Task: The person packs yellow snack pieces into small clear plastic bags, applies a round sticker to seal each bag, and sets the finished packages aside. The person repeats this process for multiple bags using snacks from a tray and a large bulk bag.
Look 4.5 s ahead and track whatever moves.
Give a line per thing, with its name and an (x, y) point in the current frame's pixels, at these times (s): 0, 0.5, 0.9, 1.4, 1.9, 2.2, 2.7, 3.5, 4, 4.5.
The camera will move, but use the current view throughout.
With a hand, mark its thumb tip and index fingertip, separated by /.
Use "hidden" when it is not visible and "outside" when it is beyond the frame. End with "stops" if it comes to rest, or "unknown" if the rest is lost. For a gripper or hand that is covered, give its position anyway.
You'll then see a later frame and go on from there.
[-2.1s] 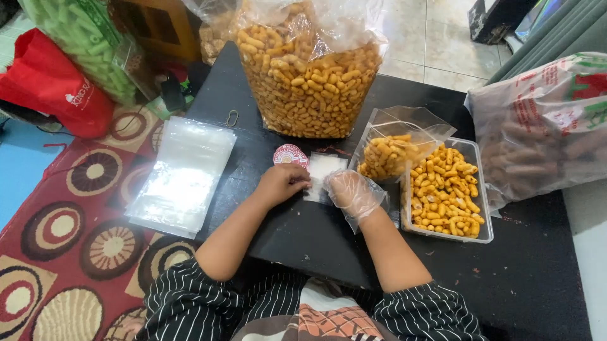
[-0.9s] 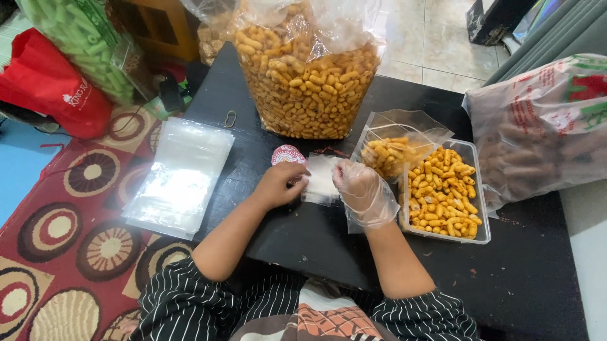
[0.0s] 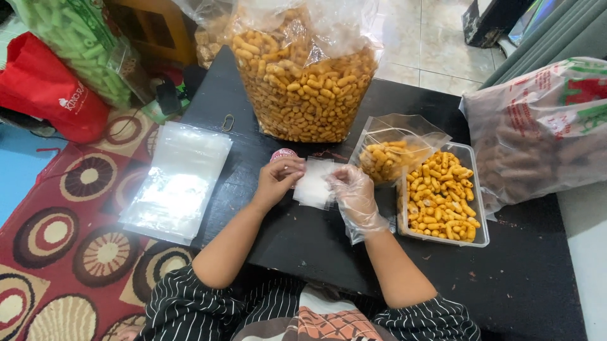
small clear plastic bag: (319, 174) (318, 176) (314, 176) (293, 175) (303, 195) stops
small clear plastic bag: hidden (317, 180) (318, 182) (324, 202) (316, 217) stops
left hand: (306, 175)/(305, 170) (305, 177)/(300, 177) (301, 174)/(296, 174) (289, 162)/(286, 158) (304, 183)/(309, 184) (308, 181)/(304, 180) (309, 181)/(305, 180) (307, 181)/(304, 180) (303, 180)/(302, 180) (304, 188)/(303, 188)
right hand: (325, 178)/(331, 174) (329, 179)/(336, 175) (324, 179)/(335, 173) (333, 189)/(334, 183) (314, 185)/(316, 184) (309, 190)/(310, 191) (309, 190)/(311, 188) (312, 190)/(313, 191) (302, 189)/(305, 183) (306, 187)/(307, 185)

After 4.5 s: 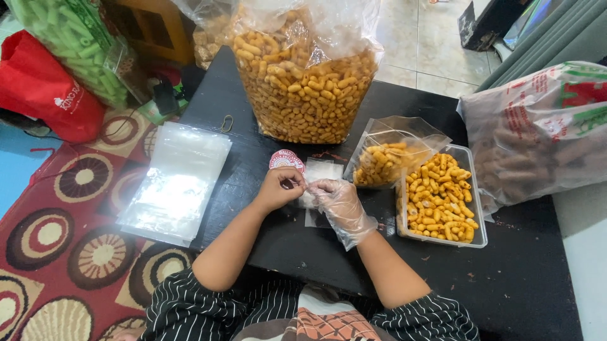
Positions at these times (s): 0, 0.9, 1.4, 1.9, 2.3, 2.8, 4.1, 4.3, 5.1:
round red and white sticker: hidden hidden hidden hidden hidden (282, 162) (318, 190) (312, 192) (314, 180)
small clear plastic bag: (306, 195) (311, 190) (306, 183) (266, 157) (259, 152) (266, 156) (307, 196) (305, 196) (290, 193)
left hand: (304, 189)/(303, 189) (306, 188)/(307, 176) (314, 187)/(311, 166) (274, 161)/(262, 140) (270, 158)/(254, 137) (275, 163)/(261, 138) (309, 188)/(312, 176) (309, 182)/(310, 183) (277, 165)/(298, 162)
right hand: (306, 188)/(307, 186) (312, 183)/(316, 183) (312, 186)/(304, 179) (289, 160)/(286, 152) (276, 165)/(275, 148) (284, 164)/(288, 160) (323, 195)/(327, 192) (320, 196)/(322, 193) (321, 186)/(323, 182)

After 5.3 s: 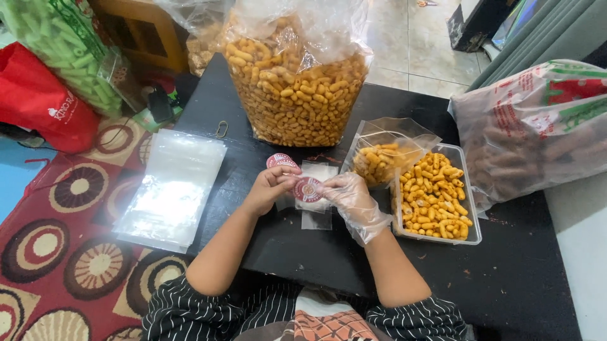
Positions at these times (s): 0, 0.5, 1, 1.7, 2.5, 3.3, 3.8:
small clear plastic bag: (288, 197) (296, 194) (296, 196) (305, 192) stops
left hand: (295, 180)/(300, 171) (295, 179)/(299, 173) (296, 179)/(298, 174) (298, 189)/(301, 165) (302, 191)/(305, 164) (304, 194)/(307, 167) (303, 187)/(306, 175)
right hand: (311, 191)/(315, 188) (311, 198)/(309, 199) (307, 198)/(306, 193) (308, 192)/(313, 186) (305, 194)/(314, 184) (307, 192)/(316, 185) (309, 187)/(316, 180)

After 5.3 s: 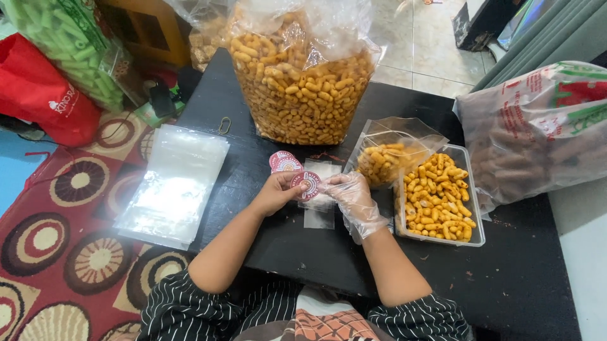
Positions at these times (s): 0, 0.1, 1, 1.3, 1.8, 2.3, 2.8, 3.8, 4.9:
round red and white sticker: (305, 186) (305, 186) (307, 185) (307, 185) (307, 186) (303, 183) (308, 184) (434, 173) (422, 156)
small clear plastic bag: (308, 188) (308, 187) (309, 187) (310, 187) (310, 188) (307, 184) (311, 185) (434, 174) (422, 157)
left hand: (308, 186)/(310, 174) (308, 187)/(310, 174) (309, 186)/(310, 174) (308, 186)/(309, 175) (308, 186)/(310, 174) (307, 183)/(310, 172) (304, 185)/(303, 180) (334, 186)/(329, 148) (405, 210)/(373, 143)
right hand: (312, 189)/(320, 183) (311, 188)/(320, 181) (312, 191)/(320, 183) (312, 190)/(319, 183) (311, 192)/(316, 185) (314, 186)/(322, 173) (315, 189)/(318, 184) (437, 186)/(442, 187) (432, 166)/(435, 166)

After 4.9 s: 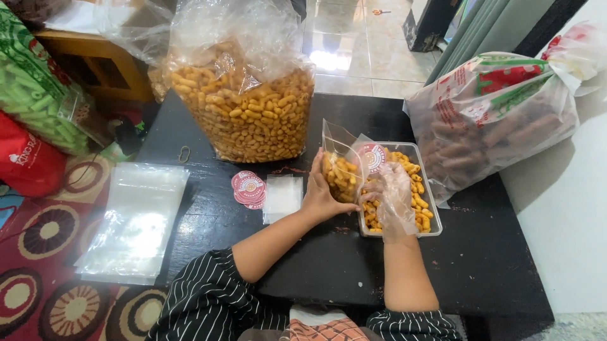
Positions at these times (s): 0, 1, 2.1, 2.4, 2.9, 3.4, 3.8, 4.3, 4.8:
clear zip pouch of yellow snacks: (343, 170) (296, 177) (301, 192) (303, 197) (302, 195) (304, 199) stops
round red and white sticker: (371, 157) (379, 158) (329, 190) (309, 198) (310, 198) (302, 200) stops
small clear plastic bag: (371, 158) (379, 159) (330, 190) (312, 198) (313, 197) (305, 200) stops
left hand: (359, 211)/(319, 152) (273, 207)/(293, 156) (285, 221)/(306, 173) (286, 224)/(308, 178) (284, 221)/(301, 173) (287, 222)/(304, 179) stops
right hand: (381, 165)/(384, 165) (381, 174)/(393, 157) (339, 196)/(340, 186) (318, 199)/(317, 193) (322, 200)/(324, 196) (319, 201)/(310, 195) (318, 207)/(315, 194) (308, 209)/(303, 190) (320, 206)/(311, 195)

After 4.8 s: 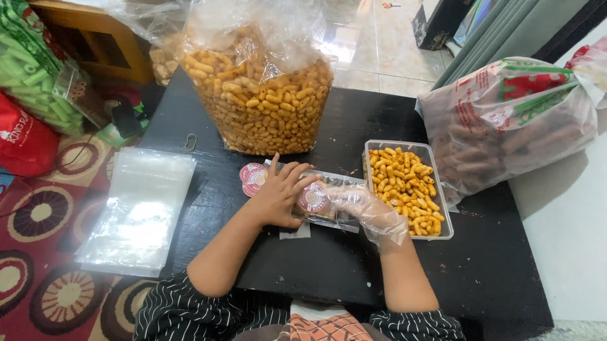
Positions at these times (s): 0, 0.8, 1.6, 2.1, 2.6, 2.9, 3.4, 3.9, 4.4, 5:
clear zip pouch of yellow snacks: (319, 198) (317, 197) (316, 185) (345, 164) (342, 190) (342, 192) (343, 195) (339, 193) (335, 195) (333, 197)
round red and white sticker: (313, 197) (312, 198) (299, 188) (330, 180) (345, 203) (343, 204) (343, 205) (339, 202) (336, 204) (335, 205)
left hand: (298, 219)/(319, 176) (300, 219)/(322, 173) (302, 208)/(312, 157) (349, 205)/(312, 143) (337, 182)/(326, 146) (341, 170)/(333, 146) (344, 168)/(337, 151) (340, 164)/(330, 150) stops
right hand: (334, 205)/(326, 193) (341, 204)/(332, 197) (360, 186)/(361, 178) (368, 180)/(369, 145) (363, 160)/(357, 145) (363, 164)/(359, 154) (363, 171)/(372, 176) (355, 167)/(361, 167) (355, 165)/(365, 165) (350, 167)/(359, 165)

